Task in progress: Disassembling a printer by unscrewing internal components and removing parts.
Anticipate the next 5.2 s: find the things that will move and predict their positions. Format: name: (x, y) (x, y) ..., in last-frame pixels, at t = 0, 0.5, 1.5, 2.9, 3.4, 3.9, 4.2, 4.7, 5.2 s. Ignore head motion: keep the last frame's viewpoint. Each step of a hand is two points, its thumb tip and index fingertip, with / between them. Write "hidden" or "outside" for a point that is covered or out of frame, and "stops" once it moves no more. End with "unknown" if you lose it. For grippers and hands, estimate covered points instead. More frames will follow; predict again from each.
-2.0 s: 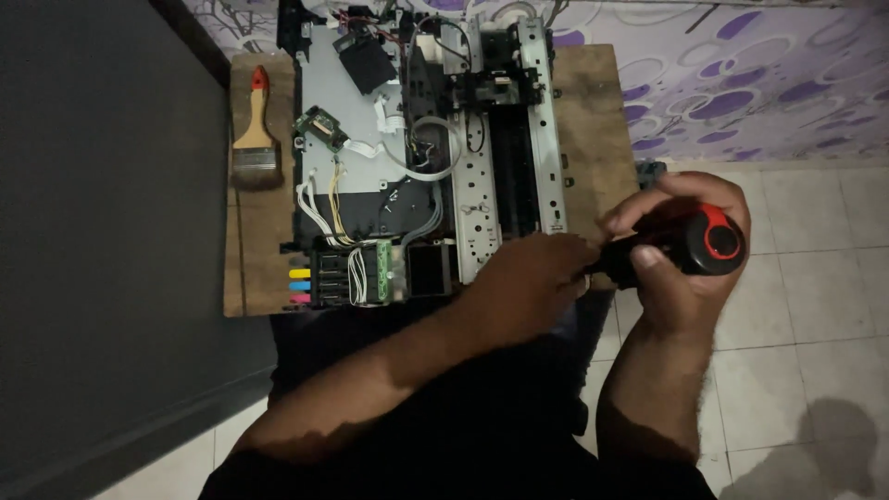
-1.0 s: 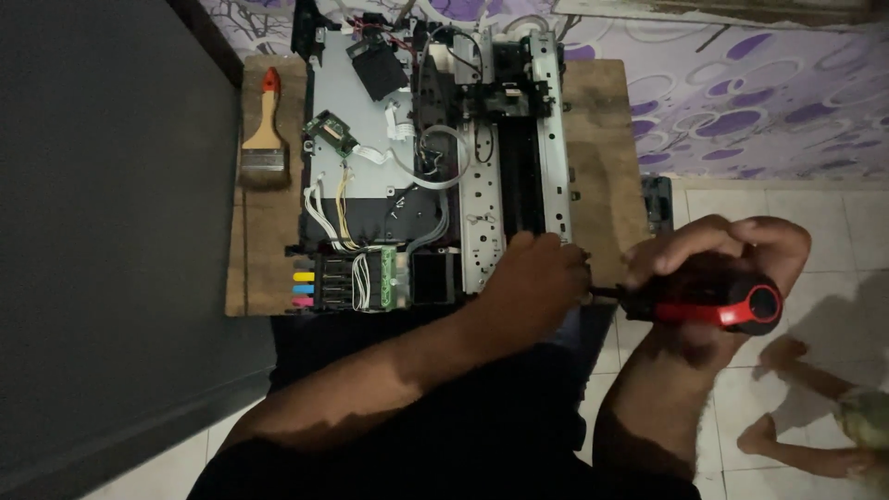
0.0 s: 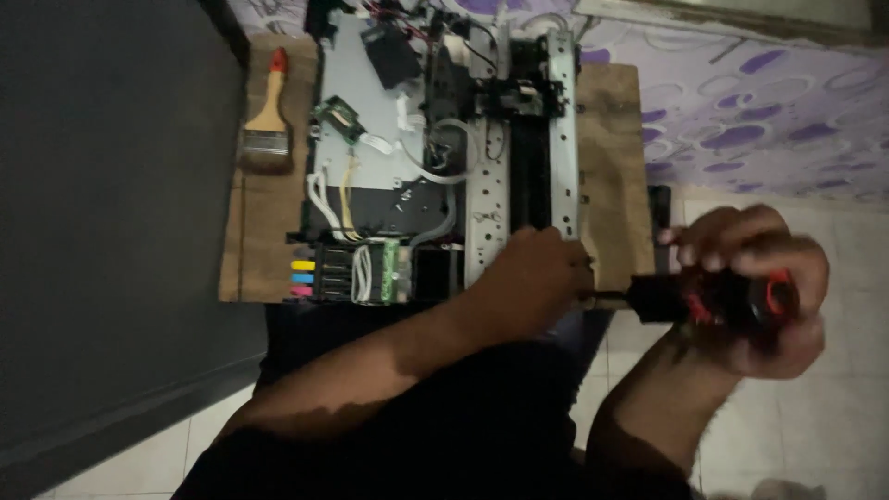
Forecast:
red and black screwdriver: (711, 297) (713, 294) (735, 272) (643, 335) (612, 329) (636, 344) (641, 345) (691, 344) (720, 326)
left hand: (577, 297)/(582, 290) (572, 298)/(577, 290) (579, 292)/(590, 288) (595, 347)/(601, 332) (552, 308)/(589, 286) (392, 213)/(418, 205) (411, 208)/(409, 203) (440, 231)/(452, 222) (605, 371)/(634, 329)
right hand: (810, 312)/(737, 271) (808, 335)/(741, 268) (818, 241)/(767, 229) (603, 322)/(627, 316) (567, 329)/(595, 318) (614, 344)/(633, 325) (635, 338)/(645, 320) (750, 329)/(748, 309) (767, 317)/(791, 289)

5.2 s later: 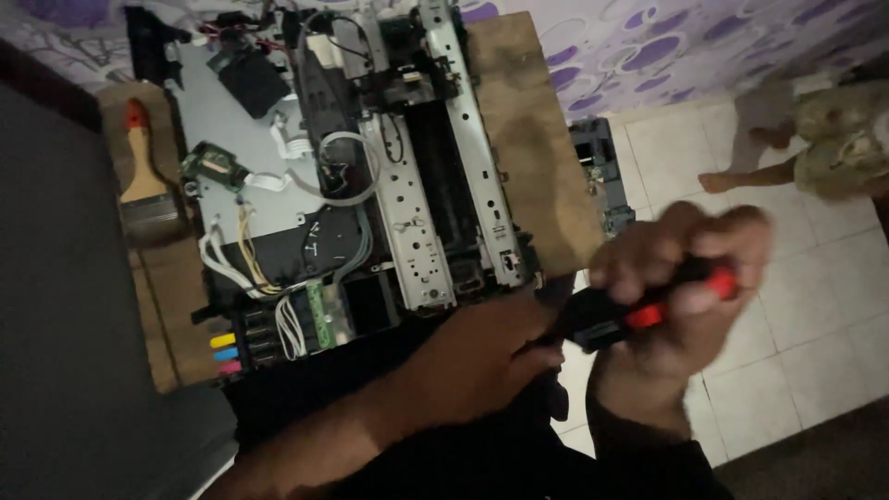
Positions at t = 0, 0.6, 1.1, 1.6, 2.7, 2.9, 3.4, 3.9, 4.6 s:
red and black screwdriver: (642, 308) (649, 303) (739, 215) (658, 192) (619, 209) (628, 210) (617, 208) (621, 201) (634, 189)
left hand: (557, 362)/(575, 310) (562, 372)/(566, 380) (523, 293)/(544, 263) (466, 289)/(472, 262) (468, 295)/(482, 271) (471, 303)/(479, 276) (474, 301)/(488, 274) (473, 297)/(485, 272) (520, 258)/(531, 226)
right hand: (683, 291)/(703, 249) (607, 341)/(621, 270) (674, 240)/(720, 173) (577, 213)/(628, 150) (556, 236)/(575, 177) (563, 233)/(590, 175) (562, 225)/(581, 169) (560, 226)/(579, 164) (641, 244)/(587, 165)

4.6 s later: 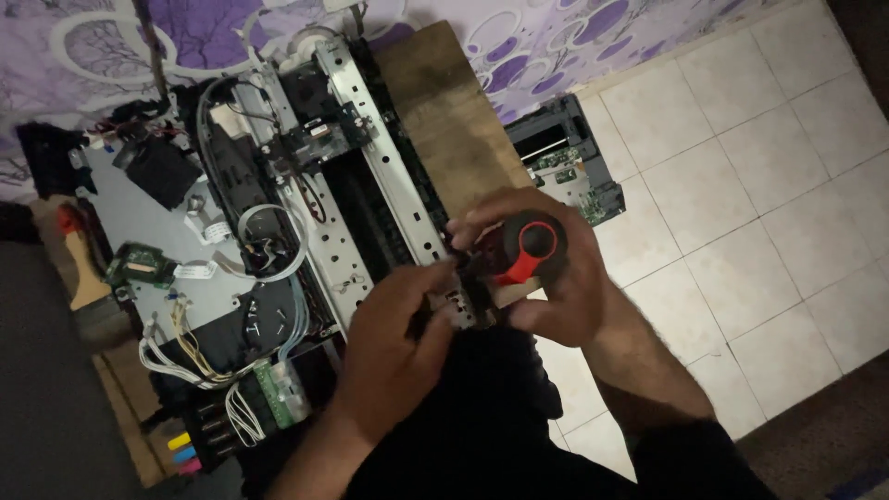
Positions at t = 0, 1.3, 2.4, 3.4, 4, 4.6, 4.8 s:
red and black screwdriver: (517, 249) (513, 278) (511, 287) (518, 273) (512, 277) (492, 270) (516, 273)
left hand: (449, 310)/(455, 272) (464, 278)/(453, 291) (474, 270)/(475, 270) (471, 276)/(455, 283) (477, 281)/(483, 281) (472, 274)/(466, 275) (481, 278)/(490, 246)
right hand: (521, 321)/(473, 221) (468, 321)/(485, 260) (477, 369)/(472, 254) (449, 330)/(459, 233) (471, 356)/(452, 269) (463, 346)/(454, 234) (458, 337)/(452, 243)

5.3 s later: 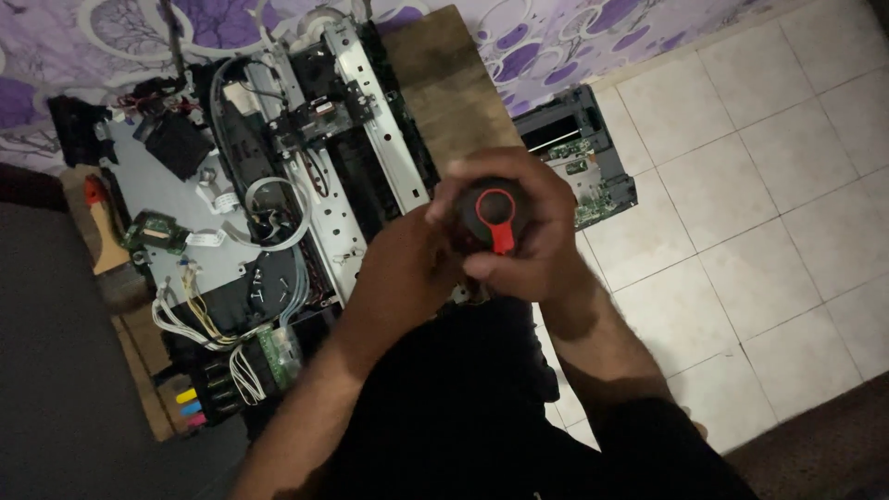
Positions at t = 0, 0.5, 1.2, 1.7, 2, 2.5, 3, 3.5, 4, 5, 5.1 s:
red and black screwdriver: (492, 218) (517, 215) (540, 231) (625, 304) (591, 207) (481, 163) (441, 146) stops
left hand: (459, 259)/(461, 243) (476, 247)/(460, 240) (477, 275)/(463, 236) (376, 272)/(389, 263) (238, 294)/(242, 273) (144, 332)/(143, 291) (101, 355)/(110, 316) (132, 346)/(118, 317) (238, 330)/(222, 300) (335, 261)/(333, 256) (332, 262)/(333, 254)
right hand: (467, 264)/(454, 169) (471, 260)/(468, 179) (497, 286)/(485, 189) (742, 355)/(701, 261) (651, 167)/(630, 120) (473, 130)/(482, 125) (459, 149)/(465, 111) (472, 139)/(472, 109) (471, 138)/(472, 110) (463, 142)/(463, 121) (464, 142)/(465, 120)

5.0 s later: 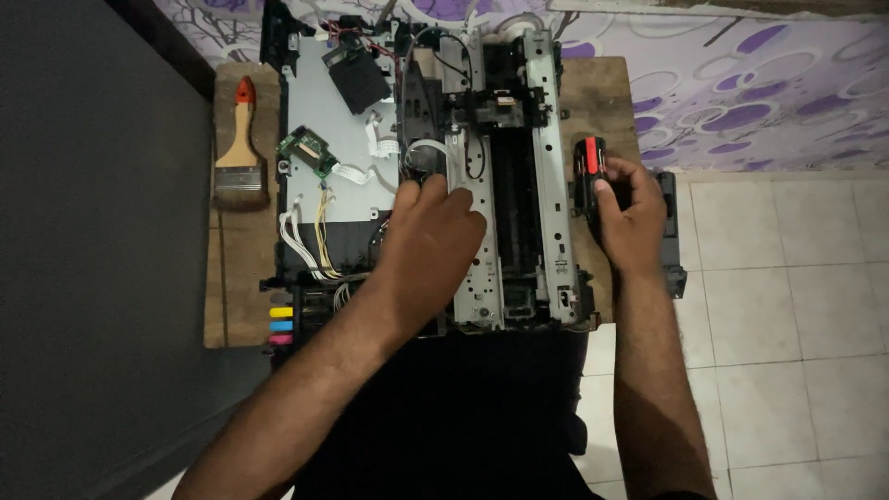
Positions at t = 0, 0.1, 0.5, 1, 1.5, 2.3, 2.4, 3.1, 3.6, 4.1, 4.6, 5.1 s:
left hand: (452, 246)/(457, 241) (450, 246)/(459, 239) (451, 251)/(459, 250) (414, 275)/(401, 212) (295, 266)/(209, 188) (274, 250)/(272, 192) (285, 258)/(292, 206) (325, 270)/(289, 200) (474, 351)/(498, 259) (473, 336)/(477, 254) (468, 340)/(471, 254) (479, 424)/(508, 354)
right hand: (599, 183)/(607, 165) (600, 184)/(609, 165) (598, 184)/(607, 167) (614, 179)/(613, 159) (623, 177)/(622, 161) (632, 175)/(636, 157) (660, 187)/(669, 155) (542, 327)/(559, 292) (516, 336)/(554, 284) (621, 279)/(656, 247) (598, 235)/(610, 218) (591, 221)/(607, 219)

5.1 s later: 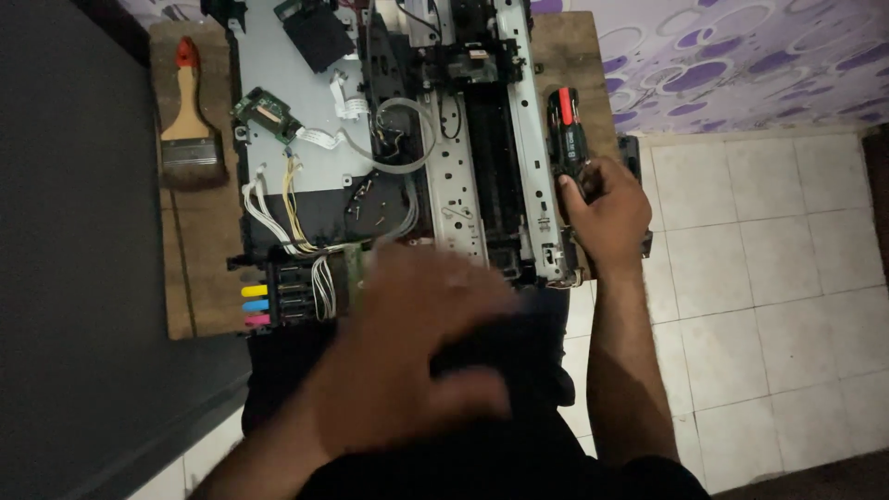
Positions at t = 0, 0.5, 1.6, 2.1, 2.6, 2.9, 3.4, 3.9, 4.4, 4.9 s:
red and black screwdriver: (568, 133) (568, 133) (568, 133) (568, 133) (565, 134) (632, 126) (592, 163) (585, 165) stops
left hand: (471, 386)/(496, 313) (599, 477)/(650, 458) outside (305, 282)/(318, 254) (405, 288)/(418, 260) (421, 295)/(433, 267) (404, 297)/(415, 263) (394, 288)/(404, 255) (456, 312)/(478, 278) (452, 318)/(474, 284)
right hand: (566, 179)/(581, 177) (573, 180)/(597, 153) (578, 177)/(604, 149) (569, 177)/(589, 159) (556, 162)/(574, 132) (620, 158)/(621, 136) (581, 186)/(592, 177) (573, 217)/(587, 211) (573, 269)/(581, 238) (558, 263)/(553, 252)

